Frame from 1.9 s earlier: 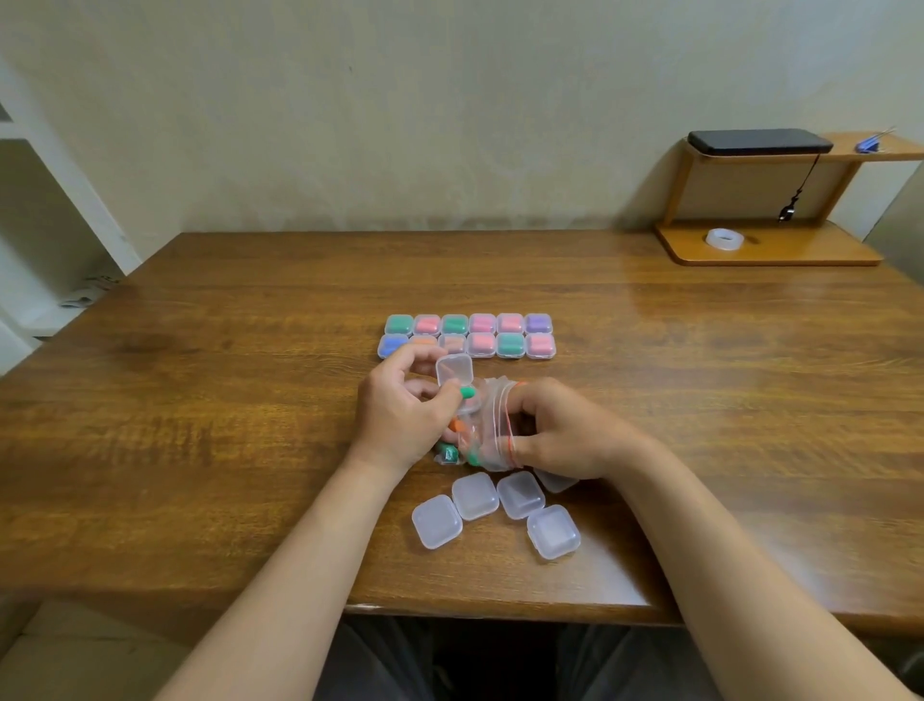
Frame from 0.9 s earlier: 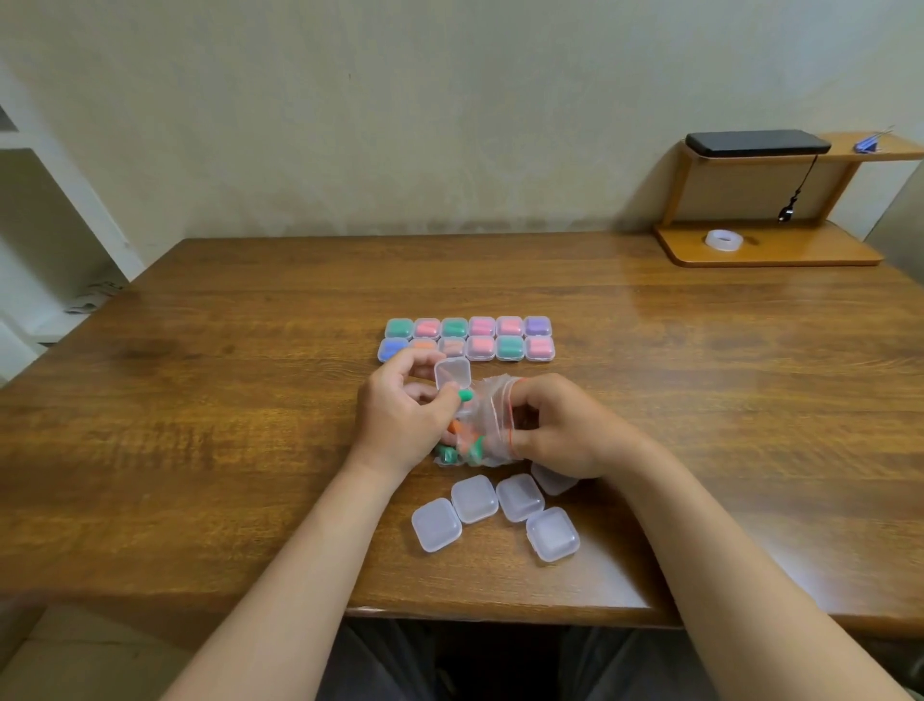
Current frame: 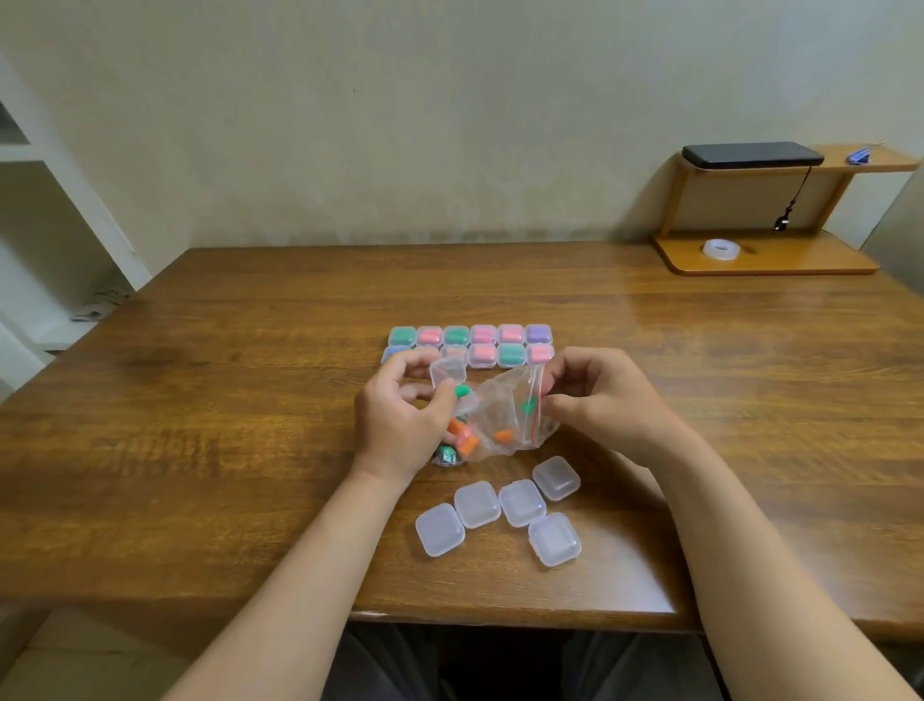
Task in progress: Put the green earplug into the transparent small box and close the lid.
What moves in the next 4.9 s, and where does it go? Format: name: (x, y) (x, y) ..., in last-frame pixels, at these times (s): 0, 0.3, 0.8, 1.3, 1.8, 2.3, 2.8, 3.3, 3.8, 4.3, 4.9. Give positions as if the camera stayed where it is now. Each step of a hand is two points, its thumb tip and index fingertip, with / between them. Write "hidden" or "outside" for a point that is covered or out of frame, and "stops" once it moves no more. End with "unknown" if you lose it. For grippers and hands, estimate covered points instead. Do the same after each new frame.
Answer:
small transparent hinged box: (452, 383) (452, 376) (453, 366) (483, 359) (470, 357) (469, 364) (471, 363) (479, 361) (479, 362) (477, 364) (474, 369)
green foam earplug: (462, 390) (464, 386) (465, 375) (484, 361) (478, 365) (471, 369) (474, 368) hidden hidden hidden hidden
green foam earplug: (528, 408) (529, 407) (553, 372) (508, 351) (474, 368) (471, 378) (476, 376) hidden hidden hidden hidden
left hand: (449, 381)/(439, 359) (452, 379)/(438, 354) (446, 374)/(436, 347) (476, 356)/(462, 335) (465, 353)/(467, 342) (459, 362)/(464, 345) (458, 357)/(464, 339) (468, 373)/(471, 341) (467, 375)/(471, 349) (466, 375)/(473, 349) (459, 373)/(462, 353)
right hand: (548, 406)/(540, 397) (550, 406)/(540, 397) (560, 375)/(553, 363) (509, 357)/(504, 336) (482, 368)/(471, 360) (486, 368)/(475, 360) (492, 387)/(478, 307) (490, 366)/(483, 342) (487, 369)/(485, 348) (488, 369)/(482, 351) (480, 377)/(474, 355)

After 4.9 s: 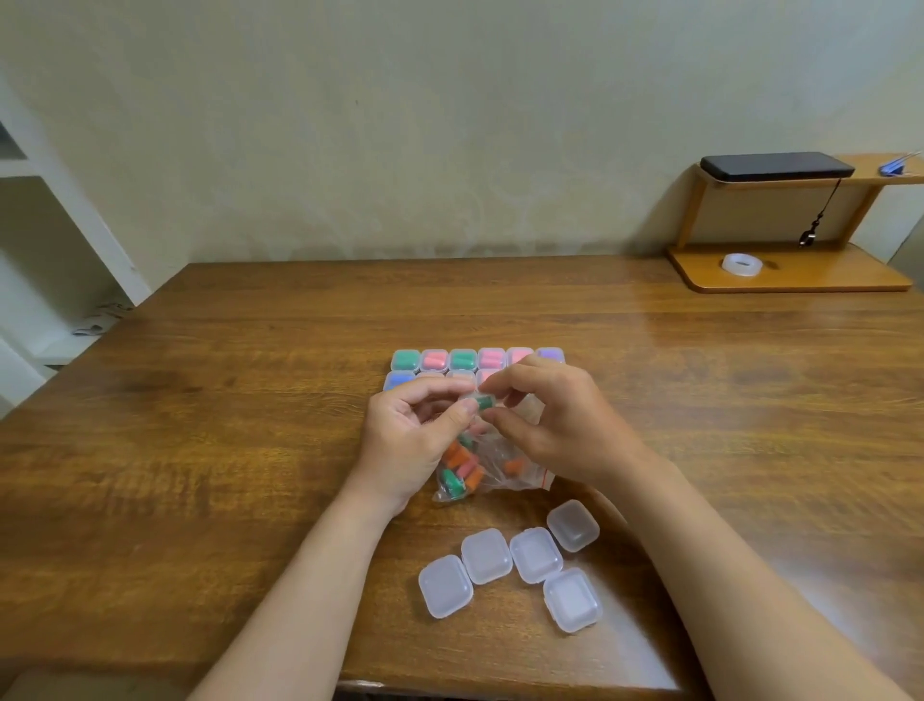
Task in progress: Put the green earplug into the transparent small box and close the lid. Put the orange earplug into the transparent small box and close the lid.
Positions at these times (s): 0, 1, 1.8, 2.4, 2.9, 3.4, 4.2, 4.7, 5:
small transparent hinged box: (482, 402) (394, 417) stops
small transparent hinged box: (573, 525) (573, 525) (573, 525) (573, 525) (573, 525) (568, 497) (558, 447) (541, 425) (541, 426)
clear zip bag of earplugs: (494, 463) (456, 466) (447, 473) (509, 526) (610, 628) stops
left hand: (466, 405)/(469, 384) (383, 420)/(387, 397) (382, 417)/(387, 389) (506, 481)/(506, 475) (617, 536)/(620, 497) (617, 523)/(619, 502) (573, 467)/(583, 392) (539, 440)/(552, 409) (531, 436)/(546, 403)
right hand: (489, 412)/(482, 387) (477, 419)/(453, 408) (477, 423)/(454, 412) (531, 415)/(495, 407) (619, 442)/(592, 440) (625, 443)/(601, 440) (578, 437)/(568, 426) (562, 449)/(553, 405) (547, 456)/(547, 403)

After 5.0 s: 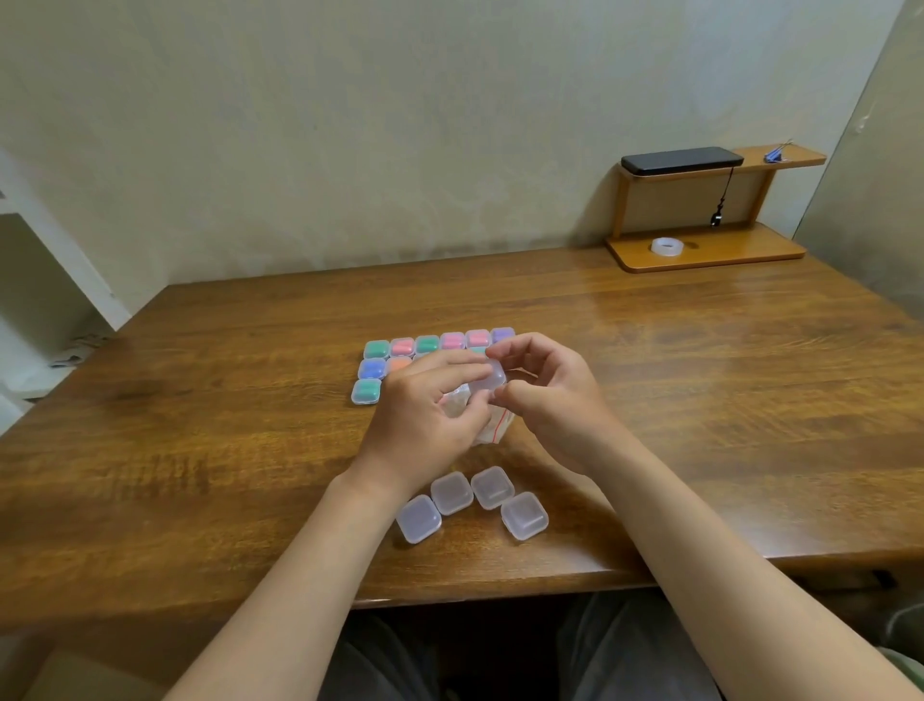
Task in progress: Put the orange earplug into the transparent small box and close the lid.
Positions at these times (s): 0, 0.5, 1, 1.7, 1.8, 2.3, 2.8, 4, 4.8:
small transparent hinged box: (487, 379) (481, 388) (426, 367) (449, 404) (451, 404) (451, 408) (451, 408) (441, 400) (432, 401)
clear zip bag of earplugs: (484, 419) (484, 419) (462, 413) (467, 414) (467, 414) (465, 417) (467, 417) (451, 436) (462, 414)
orange foam earplug: hidden (470, 425) (470, 425) hidden hidden hidden hidden (439, 414) (437, 407)
left hand: (479, 387)/(488, 359) (457, 362)/(472, 342) (415, 360)/(403, 329) (445, 406)/(433, 359) (445, 409)/(436, 361) (444, 413)/(436, 364) (444, 413)/(434, 364) (434, 409)/(430, 363) (437, 409)/(420, 366)
right hand: (488, 395)/(488, 358) (498, 414)/(479, 364) (519, 379)/(513, 366) (489, 419)/(485, 424) (487, 419)/(482, 426) (475, 430)/(474, 426) (488, 418)/(477, 420) (442, 409)/(443, 403) (510, 399)/(502, 391)

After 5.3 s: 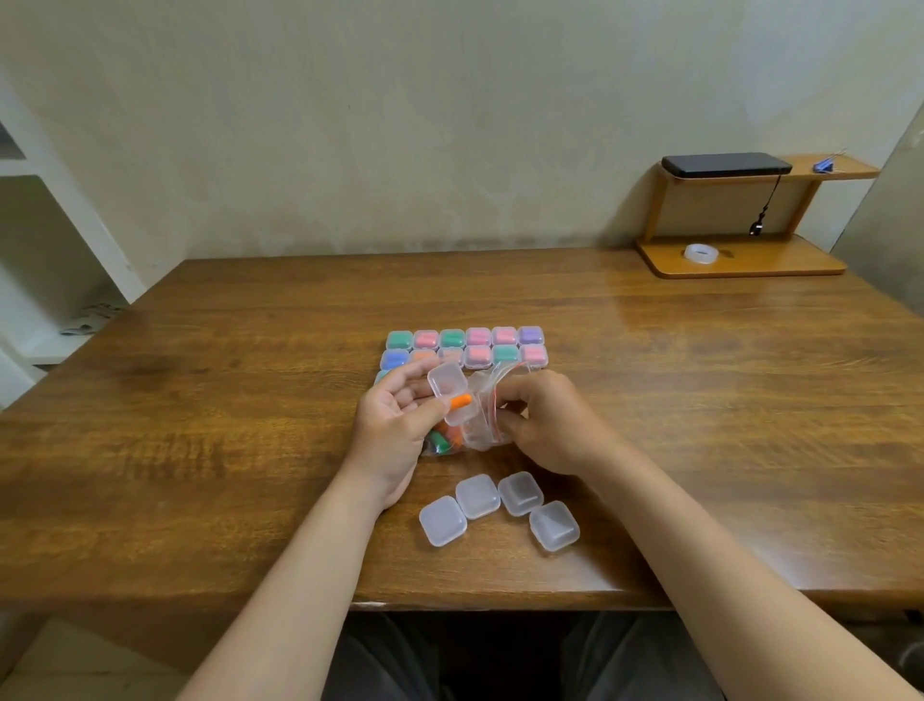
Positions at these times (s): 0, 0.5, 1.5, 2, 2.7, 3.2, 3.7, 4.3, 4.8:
orange foam earplug: hidden hidden hidden (478, 430) (536, 357) (500, 384) (464, 410) (465, 401) hidden
left hand: (451, 403)/(439, 361) (461, 402)/(443, 361) (458, 408)/(448, 363) (461, 408)/(451, 363) (465, 407)/(450, 357) (459, 403)/(449, 364) (454, 396)/(456, 372) (451, 390)/(455, 366) (461, 399)/(464, 381)
right hand: (506, 416)/(488, 428) (481, 423)/(492, 436) (476, 432)/(487, 439) (481, 430)/(490, 431) (537, 363)/(523, 350) (476, 399)/(465, 357) (477, 400)/(463, 358) (472, 412)/(472, 336) (476, 402)/(471, 376)

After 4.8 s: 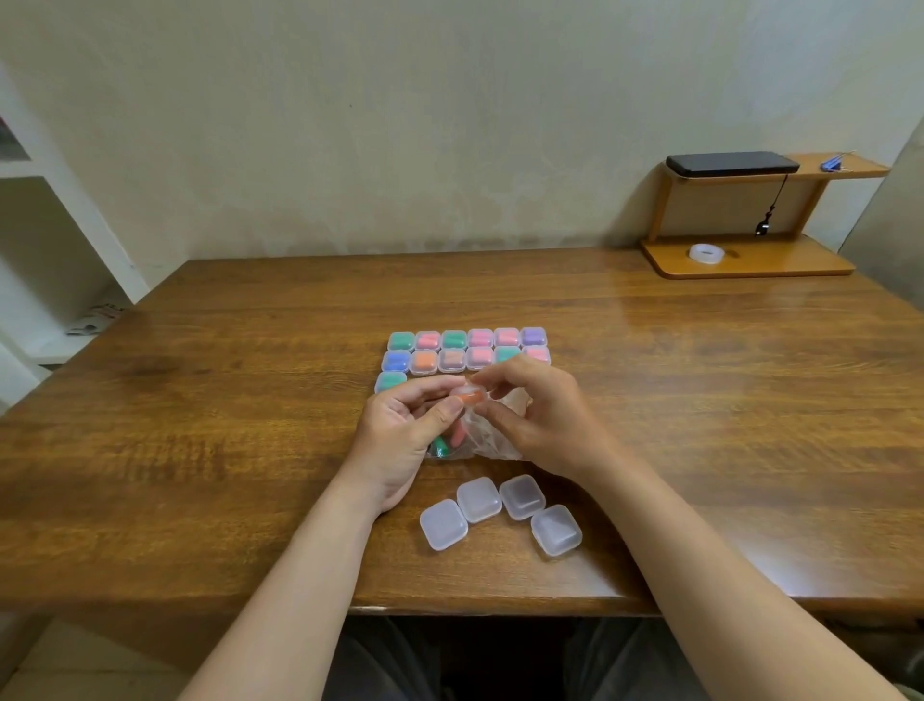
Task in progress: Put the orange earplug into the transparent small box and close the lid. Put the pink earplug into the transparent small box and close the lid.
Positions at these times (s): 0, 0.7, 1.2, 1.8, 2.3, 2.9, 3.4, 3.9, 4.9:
small transparent hinged box: (469, 397) (470, 398) (467, 390) (422, 371) (420, 387) stops
clear zip bag of earplugs: (482, 438) (482, 438) (482, 438) (482, 438) (482, 438) (482, 438) (482, 438) (482, 438) (508, 425)
left hand: (462, 401)/(466, 383) (459, 404)/(465, 386) (459, 401)/(463, 376) (381, 389)/(388, 379) (372, 395)/(382, 384) (378, 397)/(385, 388) (379, 398)/(387, 389) (379, 400)/(388, 391) (576, 554)/(576, 500)
right hand: (477, 404)/(472, 378) (481, 405)/(473, 385) (474, 386)/(460, 368) (443, 373)/(428, 363) (424, 387)/(421, 379) (432, 378)/(422, 368) (423, 377)/(419, 367) (423, 376)/(418, 371) (561, 387)/(544, 378)

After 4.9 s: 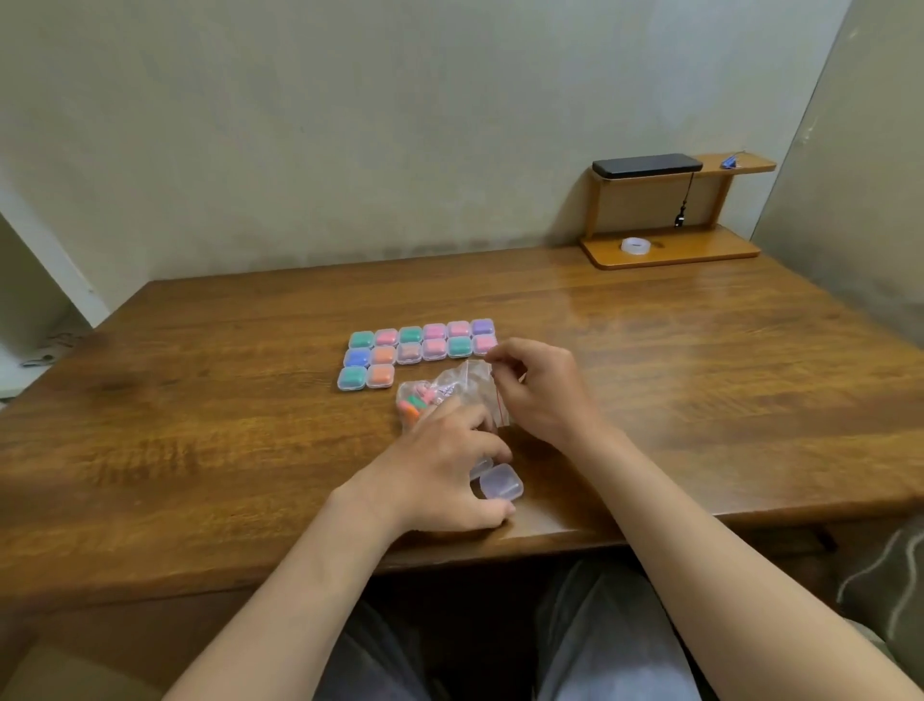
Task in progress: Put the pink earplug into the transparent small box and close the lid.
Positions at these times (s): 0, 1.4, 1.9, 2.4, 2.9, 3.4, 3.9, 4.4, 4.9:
small transparent hinged box: (500, 483) (466, 372) (467, 379) (472, 379) (477, 384) (460, 371) (411, 368) (402, 382) (413, 384)
clear zip bag of earplugs: (453, 396) (468, 408) (468, 408) (468, 408) (468, 408) (468, 408) (450, 395) (441, 391) (437, 402)
left hand: (517, 500)/(518, 457) (471, 390)/(466, 344) (468, 390)/(468, 354) (475, 391)/(475, 355) (475, 369)/(473, 369) (438, 343)/(439, 338) (405, 364)/(388, 332) (391, 378)/(381, 347) (407, 380)/(392, 348)
right hand: (501, 363)/(486, 357) (484, 385)/(463, 350) (481, 394)/(466, 364) (481, 395)/(469, 366) (489, 395)/(471, 373) (481, 393)/(472, 364) (511, 384)/(509, 375) (478, 379)/(498, 398) (454, 399)/(449, 404)

